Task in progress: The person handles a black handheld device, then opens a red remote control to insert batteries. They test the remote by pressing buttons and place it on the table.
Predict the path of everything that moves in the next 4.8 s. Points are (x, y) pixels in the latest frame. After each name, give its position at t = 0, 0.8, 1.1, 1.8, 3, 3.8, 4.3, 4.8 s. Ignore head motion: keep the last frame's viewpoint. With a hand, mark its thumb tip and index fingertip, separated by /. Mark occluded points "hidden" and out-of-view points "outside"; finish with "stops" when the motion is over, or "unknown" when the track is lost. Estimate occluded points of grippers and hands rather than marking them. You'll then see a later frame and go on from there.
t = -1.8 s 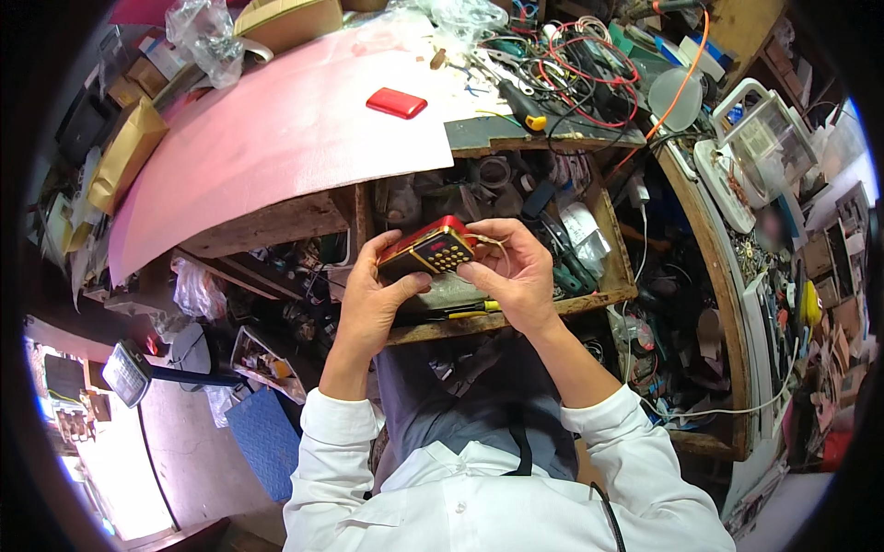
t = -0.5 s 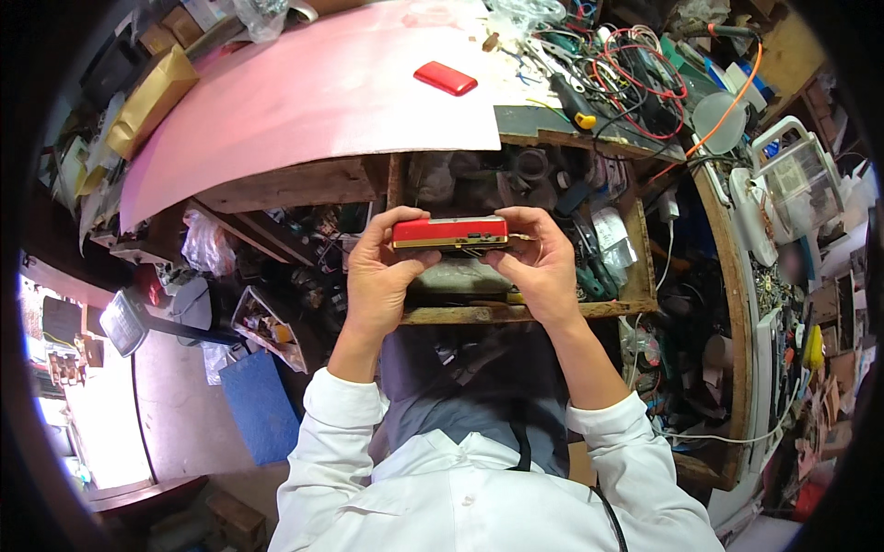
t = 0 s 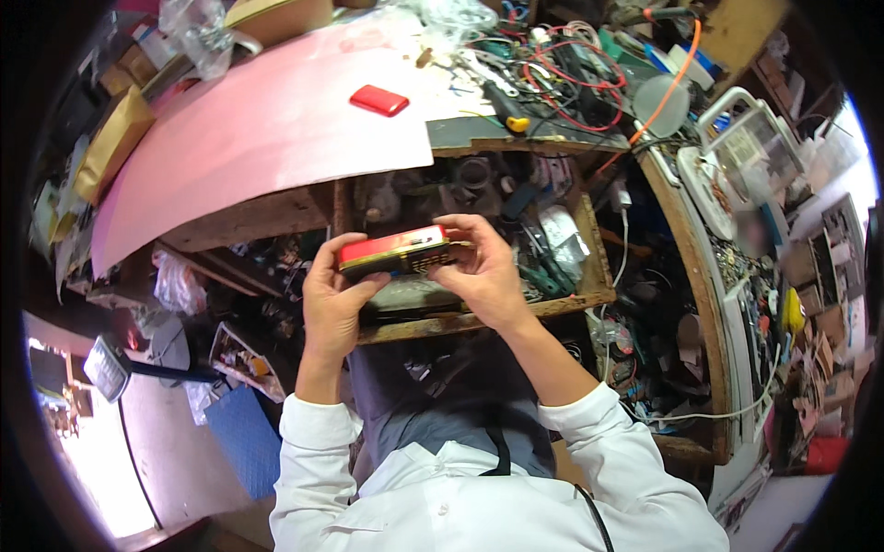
red and black portable radio: (396, 254) (414, 257) (380, 237) (373, 249) (384, 274) (388, 307) (398, 296) (418, 266)
left hand: (385, 280)/(363, 236) (413, 281)/(395, 246) (382, 267)/(357, 235) (380, 277)/(349, 239) (371, 275)/(350, 259) (372, 286)/(335, 298) (365, 298)/(356, 283) (414, 298)/(402, 254)
right hand: (430, 272)/(437, 224) (451, 258)/(451, 217) (461, 220)/(452, 196) (427, 247)/(419, 210) (424, 331)/(431, 252) (443, 321)/(448, 322) (456, 313)/(433, 292) (466, 298)/(453, 254)

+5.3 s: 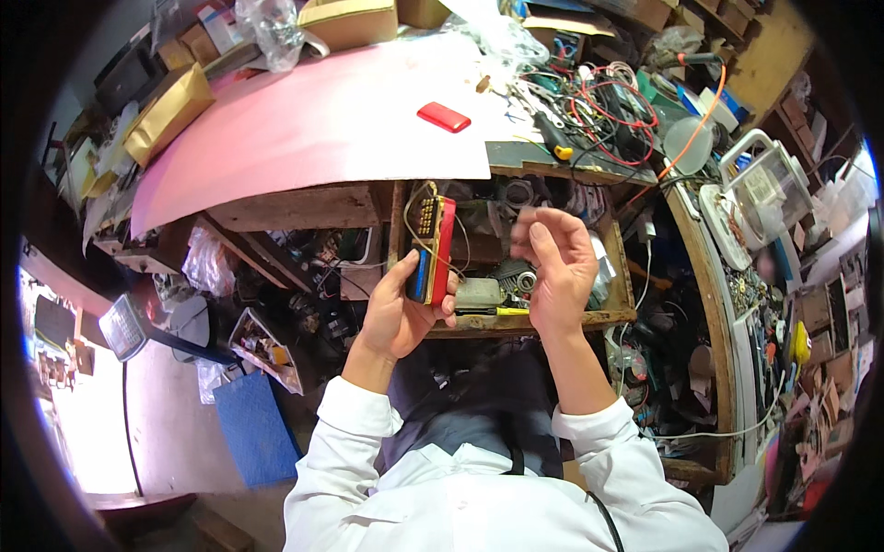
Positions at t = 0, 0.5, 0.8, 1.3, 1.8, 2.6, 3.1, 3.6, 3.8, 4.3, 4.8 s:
red and black portable radio: (432, 250) (454, 267) (450, 261) (448, 263) (447, 269) stops
left hand: (405, 251)/(446, 258) (443, 267)/(450, 267) (443, 261)/(438, 252) (457, 268)/(431, 245) (450, 271)/(427, 253) stops
right hand: (536, 226)/(539, 211) (503, 239)/(488, 232) (503, 251)/(492, 240) (497, 260)/(490, 242) (491, 258)/(487, 249) (495, 260)/(491, 249) (495, 262)/(489, 249) (481, 271)/(488, 251) stops

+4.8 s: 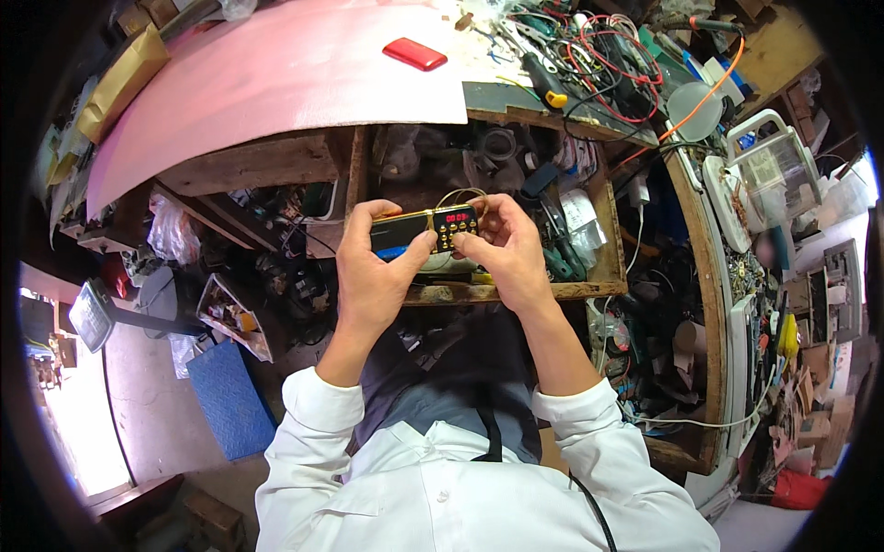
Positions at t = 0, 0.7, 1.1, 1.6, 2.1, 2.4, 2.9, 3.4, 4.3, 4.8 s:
red and black portable radio: (424, 232) (426, 232) (427, 232) (435, 230) (371, 126) (285, 49) (300, 61) stops
clear plastic bag with items inside: (236, 8) (236, 8) (236, 8) (236, 8) (236, 8) (236, 8) (236, 8) outside outside (277, 10)
left hand: (426, 235)/(399, 213) (428, 236)/(399, 213) (429, 236)/(400, 215) (414, 225)/(402, 214) (365, 154)/(349, 113) (287, 64)/(275, 44) (294, 71)/(281, 58) stops
right hand: (456, 236)/(468, 210) (455, 236)/(468, 211) (457, 236)/(469, 211) (462, 235)/(476, 205) (484, 197)/(497, 135) (398, 101)/(393, 69) outside outside outside outside

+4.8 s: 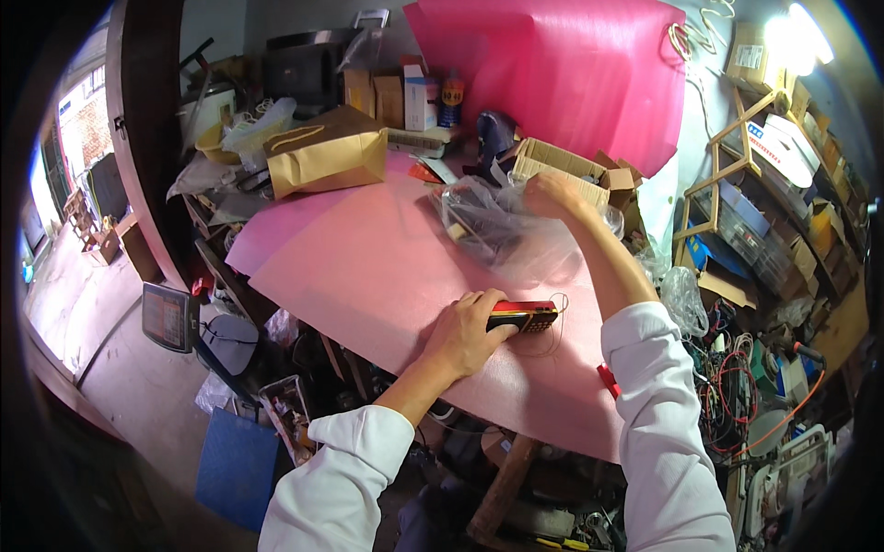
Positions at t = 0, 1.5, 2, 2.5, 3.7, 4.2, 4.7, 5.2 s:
red and black portable radio: (521, 316) (553, 321) (519, 320) (521, 320) (589, 487) (577, 487) stops
clear plastic bag with items inside: (506, 228) (499, 239) (455, 247) (465, 249) (486, 255) stops
left hand: (512, 328)/(502, 303) (534, 336)/(524, 304) (513, 336)/(503, 304) (514, 335)/(504, 304) (566, 496)/(589, 473) (558, 480)/(576, 490) (565, 481)/(575, 491) (566, 480)/(575, 484)
right hand: (532, 200)/(534, 200) (517, 222)/(513, 226) (493, 233)/(488, 233) (503, 233)/(497, 231) (646, 508)/(638, 502) (620, 493)/(616, 486) (607, 485)/(610, 477) (606, 481)/(608, 475)

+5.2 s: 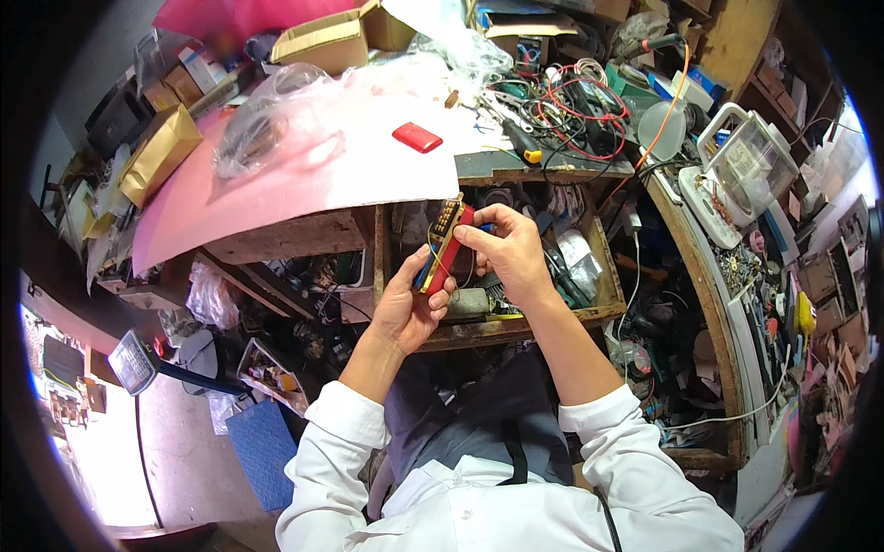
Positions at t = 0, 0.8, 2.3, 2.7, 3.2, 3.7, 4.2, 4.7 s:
red and black portable radio: (442, 246) (437, 242) (434, 241) (456, 248) (454, 263) stops
blue USB card reader: hidden (480, 228) hidden (493, 164) (513, 233) (498, 230) hidden hidden
left hand: (421, 247)/(443, 251) (417, 246)/(438, 252) (439, 253)/(435, 256) (463, 266)/(443, 250) (458, 283)/(438, 258) stops
right hand: (461, 228)/(467, 224) (461, 226)/(464, 225) (459, 139)/(467, 135) (494, 168)/(492, 160) (528, 228)/(517, 219) (506, 235)/(499, 223) (502, 248)/(489, 241) (501, 259)/(483, 249)

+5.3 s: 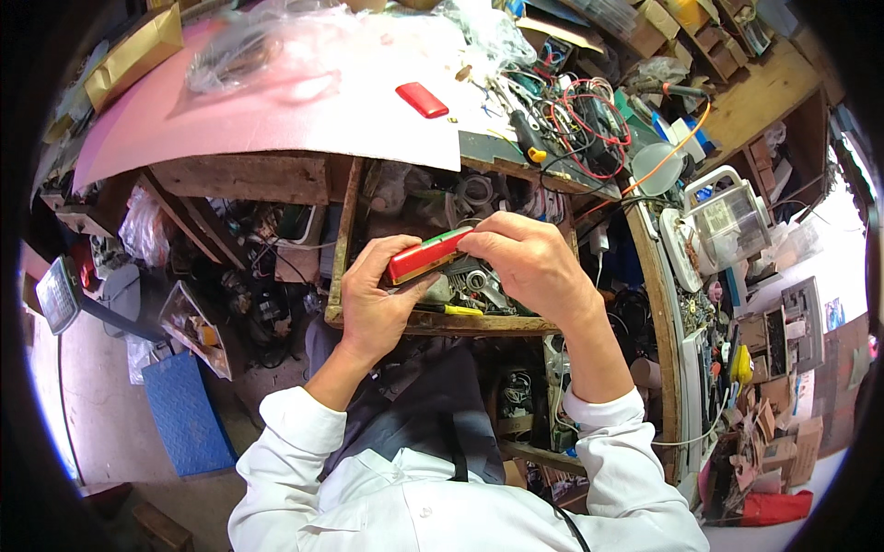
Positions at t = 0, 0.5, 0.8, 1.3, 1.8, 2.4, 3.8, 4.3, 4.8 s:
red and black portable radio: (430, 257) (415, 241) (413, 238) (411, 233) (407, 225) (405, 234) stops
blue USB card reader: hidden (449, 210) (436, 203) (429, 195) (428, 186) (429, 195) stops
left hand: (435, 276)/(418, 244) (423, 256)/(404, 230) (413, 247)/(396, 226) (407, 236)/(398, 222) (400, 219)/(396, 211) (398, 226)/(393, 221) (391, 220)/(397, 227) (397, 222)/(401, 230) (394, 226)/(395, 223)
right hand: (491, 251)/(470, 242) (479, 230)/(491, 195) (439, 262)/(470, 254) (497, 214)/(501, 208) (461, 229)/(457, 225) (493, 236)/(488, 237) (457, 257)/(463, 209) stops

